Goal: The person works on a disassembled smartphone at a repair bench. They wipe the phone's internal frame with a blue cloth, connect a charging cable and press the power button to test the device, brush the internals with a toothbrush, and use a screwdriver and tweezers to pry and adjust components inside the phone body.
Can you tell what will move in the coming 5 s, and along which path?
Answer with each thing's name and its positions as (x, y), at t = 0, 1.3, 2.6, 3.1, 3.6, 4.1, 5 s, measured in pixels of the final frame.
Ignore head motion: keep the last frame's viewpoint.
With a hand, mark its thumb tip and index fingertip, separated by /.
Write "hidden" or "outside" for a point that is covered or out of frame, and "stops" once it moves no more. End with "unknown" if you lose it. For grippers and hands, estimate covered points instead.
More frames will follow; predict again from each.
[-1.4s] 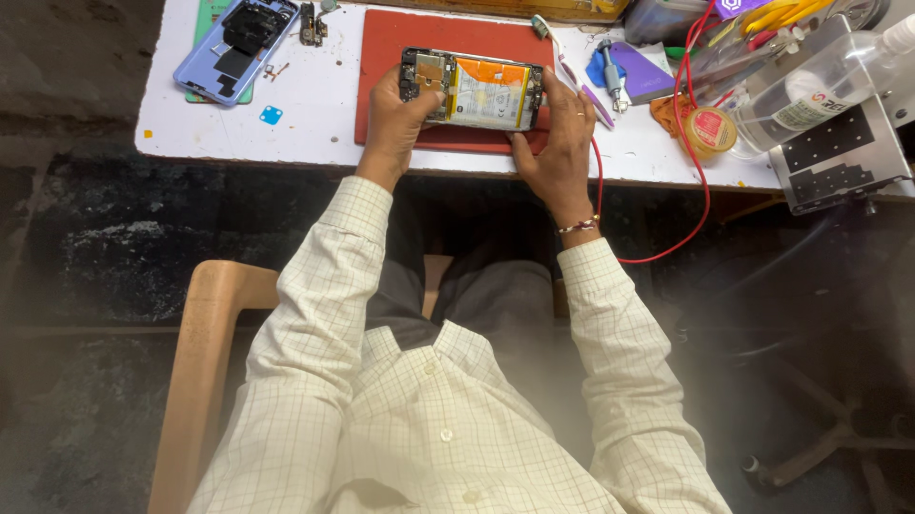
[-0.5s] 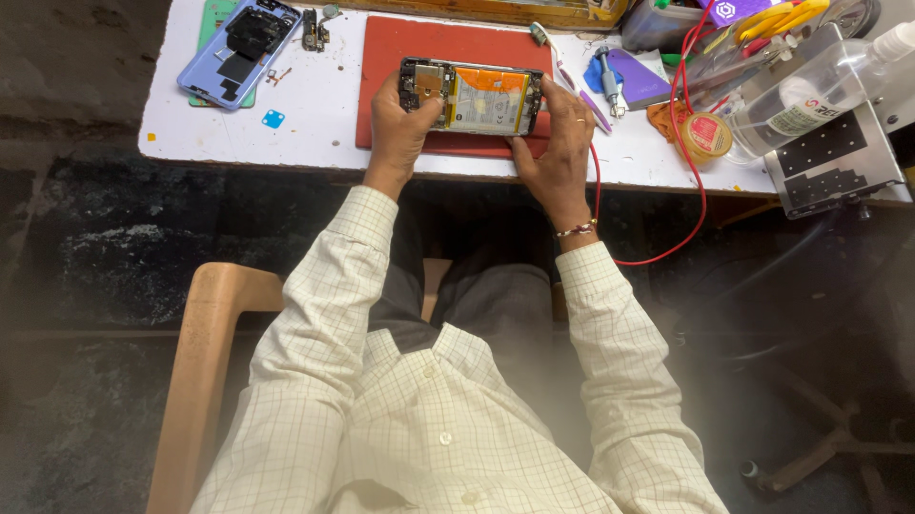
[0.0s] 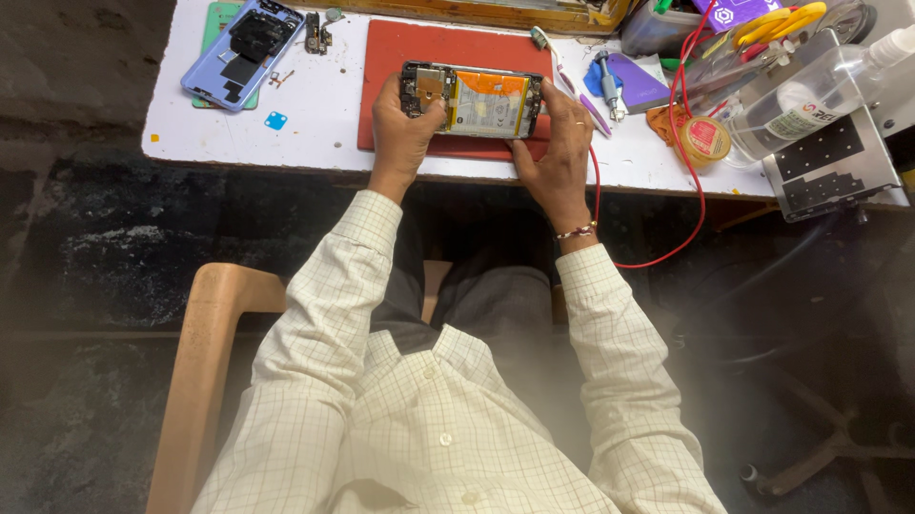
right hand: (514, 142)/(547, 84) (515, 141)/(547, 81) (531, 143)/(557, 85) (538, 128)/(548, 94) (542, 122)/(543, 99) (539, 127)/(542, 109) (556, 135)/(567, 97)

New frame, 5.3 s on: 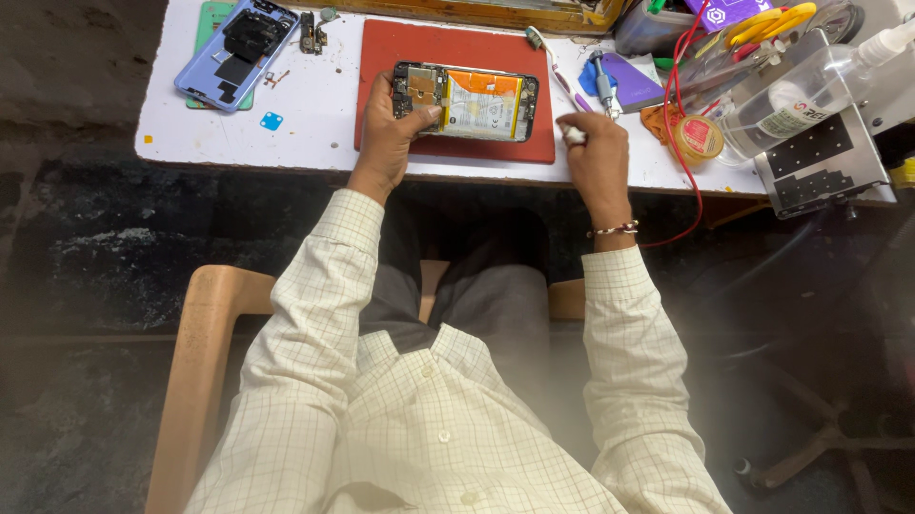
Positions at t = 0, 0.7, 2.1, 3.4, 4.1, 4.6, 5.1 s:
left hand: (435, 109)/(415, 76) (429, 106)/(410, 74) (426, 110)/(415, 76) (430, 114)/(426, 76) (433, 109)/(416, 76) (436, 109)/(420, 78) (410, 80)/(422, 78)
right hand: (567, 131)/(562, 119) (568, 113)/(554, 111) (549, 131)/(552, 113) (542, 126)/(546, 110) (518, 157)/(553, 79) (505, 150)/(536, 98) (506, 150)/(537, 99)

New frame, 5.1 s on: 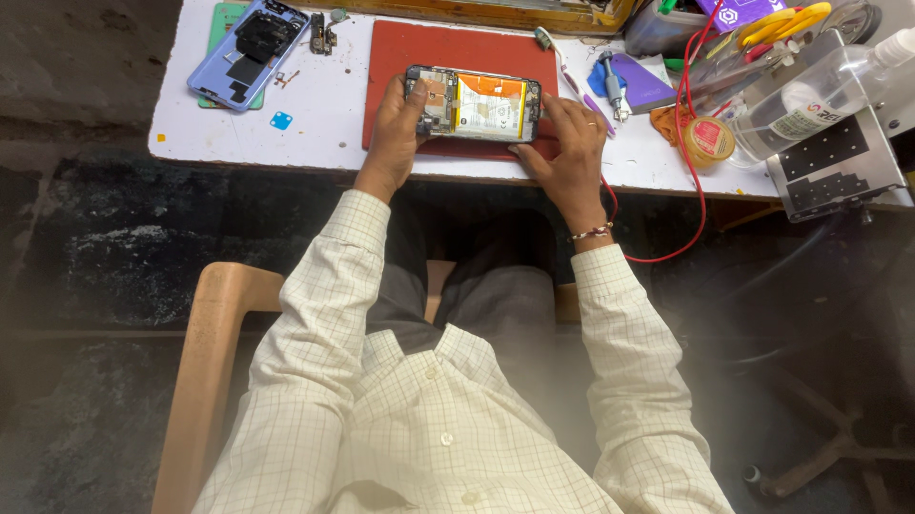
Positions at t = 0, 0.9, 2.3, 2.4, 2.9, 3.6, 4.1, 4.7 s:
right hand: (515, 149)/(547, 97) (518, 146)/(560, 88) (513, 143)/(555, 87) (514, 143)/(556, 88) (523, 145)/(561, 88) (531, 146)/(553, 95) (530, 145)/(554, 94) (531, 137)/(563, 98)

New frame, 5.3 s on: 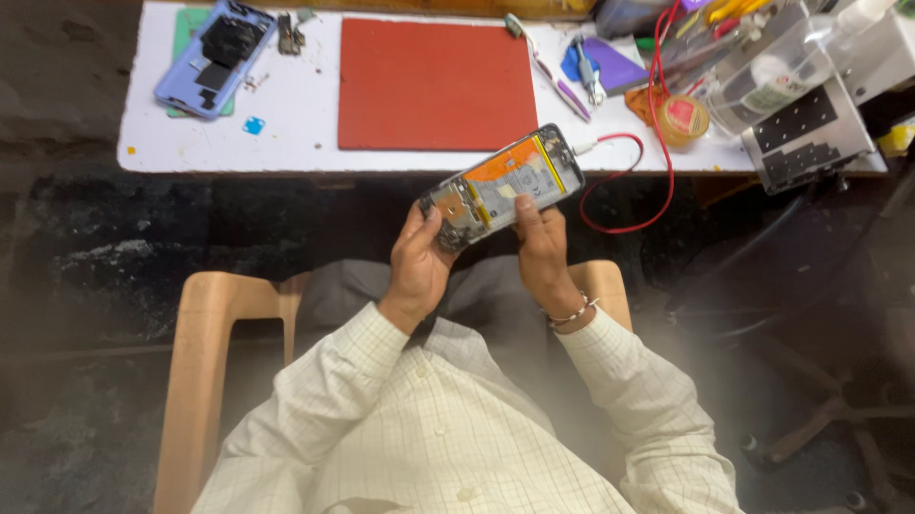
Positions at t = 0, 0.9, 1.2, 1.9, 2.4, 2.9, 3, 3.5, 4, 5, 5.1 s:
opened smartphone with exposed battery: (502, 187) (495, 269) (490, 271) (491, 278) (492, 279) (489, 279) (489, 279) (487, 282) (485, 278) (486, 287) (486, 286)
left hand: (431, 210)/(445, 194) (476, 222)/(487, 211) (472, 227)/(481, 217) (466, 228)/(479, 220) (471, 230)/(481, 221) (464, 230)/(477, 226) (464, 230)/(477, 226) (469, 230)/(477, 225) (462, 228)/(474, 226) (460, 227)/(468, 231) (461, 228)/(468, 232)
right hand: (523, 196)/(508, 202) (516, 253)/(491, 248) (510, 260)/(486, 253) (510, 261)/(485, 260) (508, 264)/(486, 261) (505, 267)/(483, 261) (506, 267)/(483, 261) (505, 269)/(483, 263) stops

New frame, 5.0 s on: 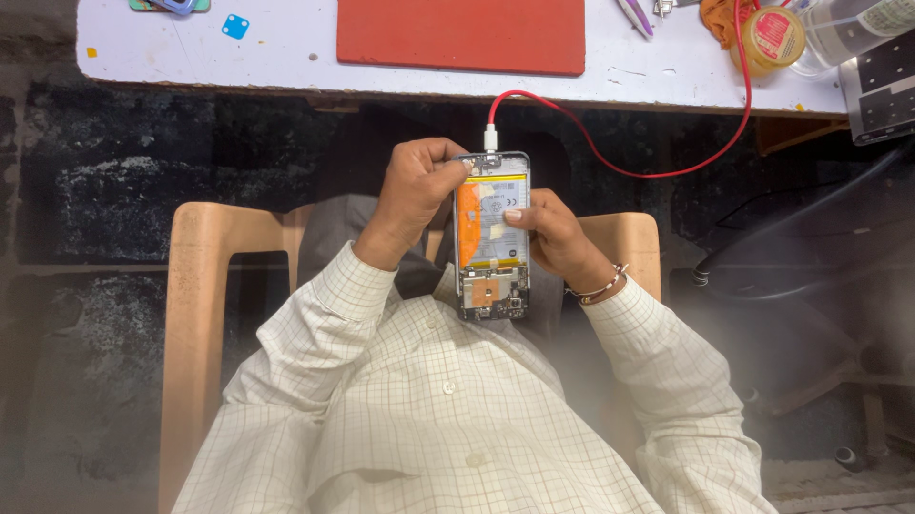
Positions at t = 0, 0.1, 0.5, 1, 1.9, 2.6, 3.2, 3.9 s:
opened smartphone with exposed battery: (493, 236) (493, 236) (495, 236) (494, 234) (493, 234) (491, 236) (527, 154) (544, 130)
left hand: (466, 165)/(476, 170) (467, 166)/(476, 170) (469, 170)/(478, 171) (461, 173)/(478, 170) (466, 173)/(477, 171) (464, 174)/(475, 172) (444, 150)/(484, 168) (472, 168)/(481, 144)
right hand: (515, 216)/(485, 212) (516, 215)/(486, 212) (517, 216)/(487, 213) (514, 218)/(488, 212) (512, 217)/(487, 213) (510, 219)/(485, 214) (558, 165)/(540, 179) (580, 149)/(547, 140)

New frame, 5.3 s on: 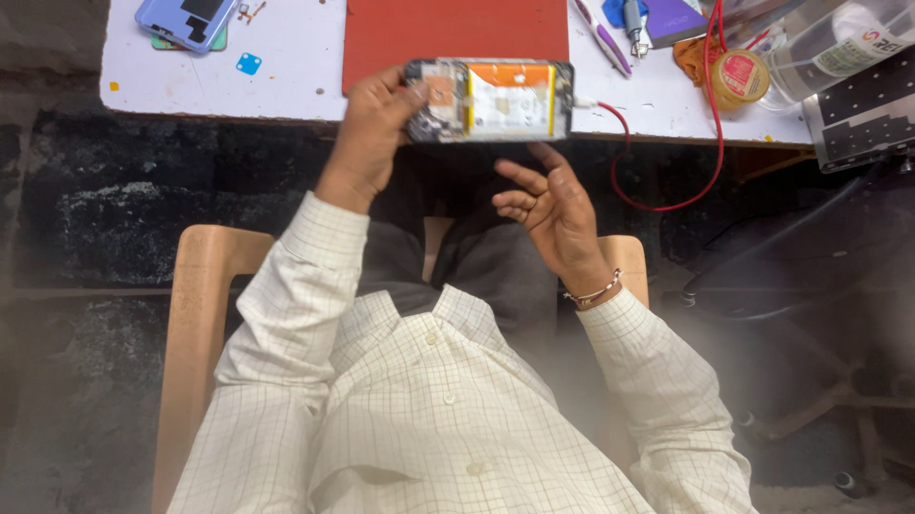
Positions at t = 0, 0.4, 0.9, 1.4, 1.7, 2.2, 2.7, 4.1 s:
opened smartphone with exposed battery: (489, 100) (453, 46) (460, 51) (462, 57) (464, 58) (463, 59) (462, 60) (461, 72)
left hand: (426, 85)/(440, 77) (387, 23)/(401, 25) (405, 23)/(418, 29) (406, 38)/(415, 25) (409, 41)/(417, 26) (409, 42)/(415, 25) (407, 43)/(415, 28) (408, 69)/(393, 34)
right hand: (563, 173)/(533, 146) (549, 177)/(522, 154) (545, 185)/(523, 158) (536, 191)/(516, 166) (531, 196)/(512, 171) (525, 198)/(507, 176) (521, 200)/(503, 178) (520, 206)/(503, 185)

